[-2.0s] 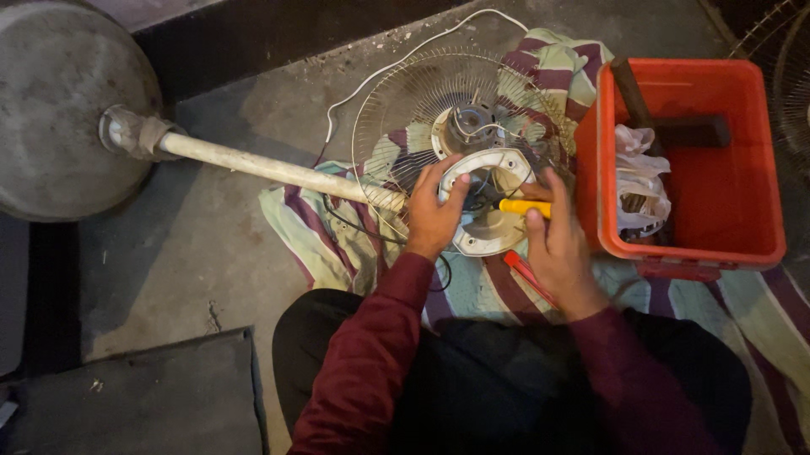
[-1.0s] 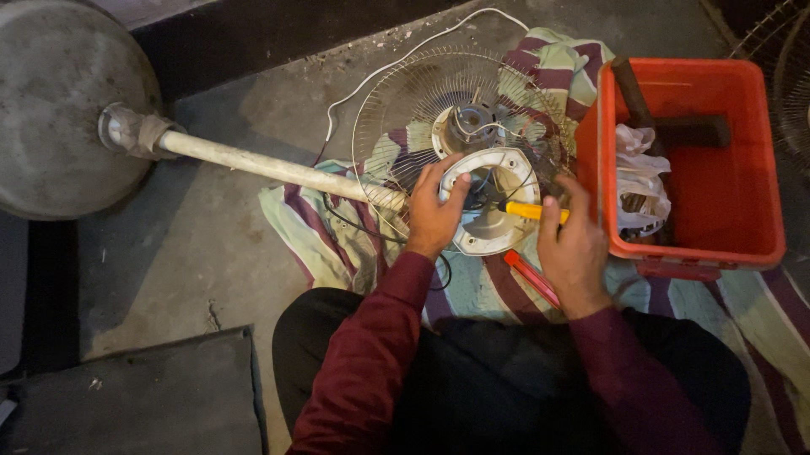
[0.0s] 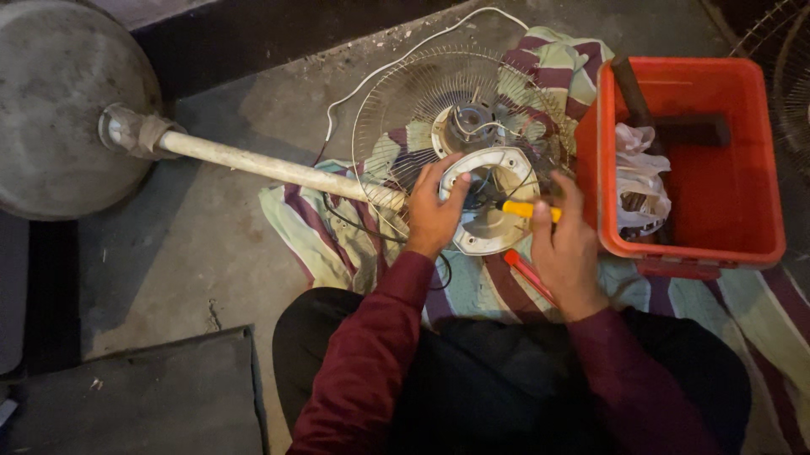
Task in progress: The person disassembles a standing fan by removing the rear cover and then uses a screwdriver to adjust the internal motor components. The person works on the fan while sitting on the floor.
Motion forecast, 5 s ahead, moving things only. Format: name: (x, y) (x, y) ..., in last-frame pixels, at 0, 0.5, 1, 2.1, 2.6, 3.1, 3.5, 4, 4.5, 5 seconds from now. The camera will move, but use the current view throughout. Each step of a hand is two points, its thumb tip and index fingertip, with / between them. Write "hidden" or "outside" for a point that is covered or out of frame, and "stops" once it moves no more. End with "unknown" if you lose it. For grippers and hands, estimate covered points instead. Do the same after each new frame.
right hand: (537, 207)/(554, 178) (530, 210)/(544, 188) (534, 212)/(547, 189) (551, 201)/(568, 177) (531, 209)/(545, 183) (528, 211)/(535, 200) stops

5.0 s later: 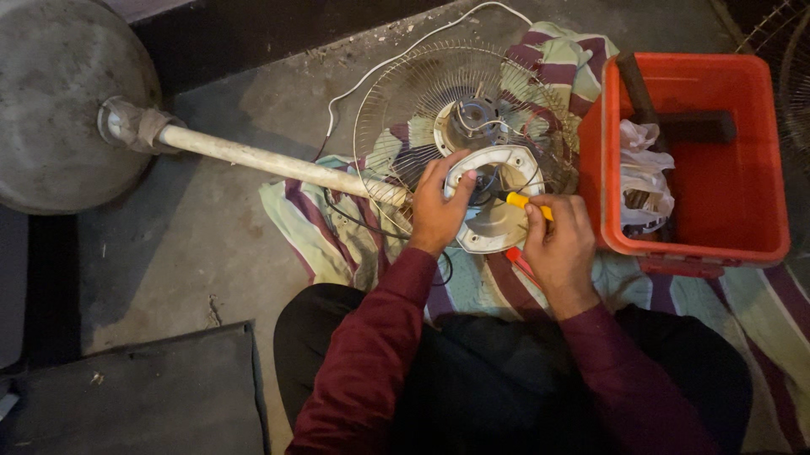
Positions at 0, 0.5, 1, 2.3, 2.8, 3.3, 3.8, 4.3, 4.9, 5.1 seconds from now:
yellow-handled screwdriver: (524, 203) (524, 204) (523, 209) (529, 203) (530, 199) (533, 197) (533, 195) (522, 193) (514, 189) (515, 188)
right hand: (530, 208)/(537, 200) (530, 208)/(537, 200) (532, 202)/(542, 199) (536, 196)/(545, 195) (537, 192)/(547, 191) (540, 189)/(550, 191) (540, 187)/(549, 188) (530, 183)/(542, 180) (511, 192)/(523, 171) (512, 193)/(530, 173)

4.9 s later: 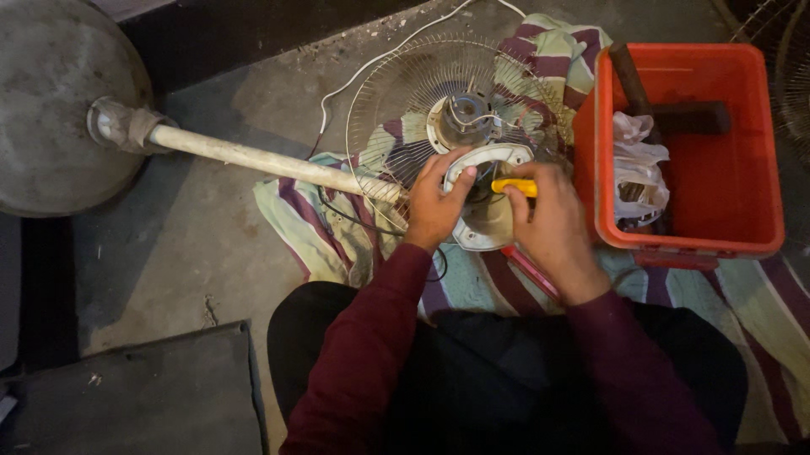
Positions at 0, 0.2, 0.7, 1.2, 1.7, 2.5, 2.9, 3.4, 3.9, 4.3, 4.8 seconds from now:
yellow-handled screwdriver: (511, 187) (513, 186) (519, 178) (521, 174) (511, 180) (517, 176) (517, 180) (517, 173) (525, 183) (519, 178) (515, 183)
right hand: (509, 190)/(521, 169) (509, 191)/(527, 171) (516, 173)/(534, 167) (518, 167)/(539, 165) (507, 186)/(517, 167) (533, 186)/(514, 168) (538, 177)/(553, 139) (534, 188)/(515, 171) (546, 173)/(559, 148) (531, 180)/(536, 158) (523, 185)/(530, 166)

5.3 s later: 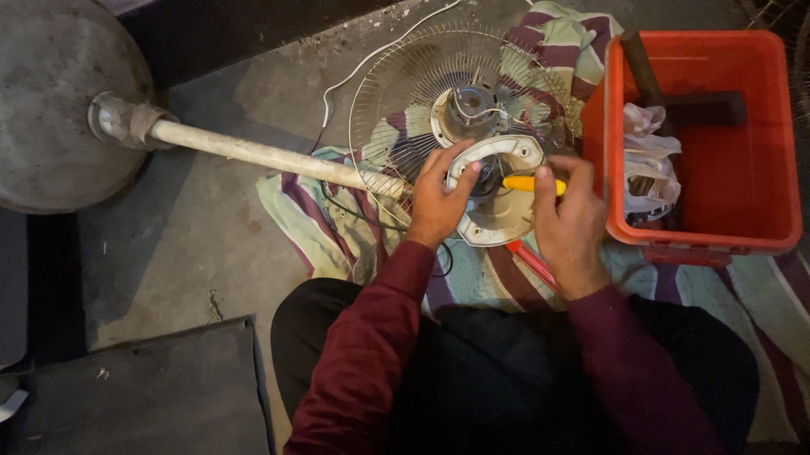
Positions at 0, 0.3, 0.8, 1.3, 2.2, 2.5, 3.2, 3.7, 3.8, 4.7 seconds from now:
right hand: (543, 169)/(560, 162) (536, 175)/(548, 174) (529, 181)/(549, 166) (540, 179)/(549, 162) (540, 178)/(552, 162) (544, 177)/(554, 157) (536, 180)/(547, 164) (538, 180)/(556, 176) (539, 177)/(560, 171) (548, 189)/(541, 173)

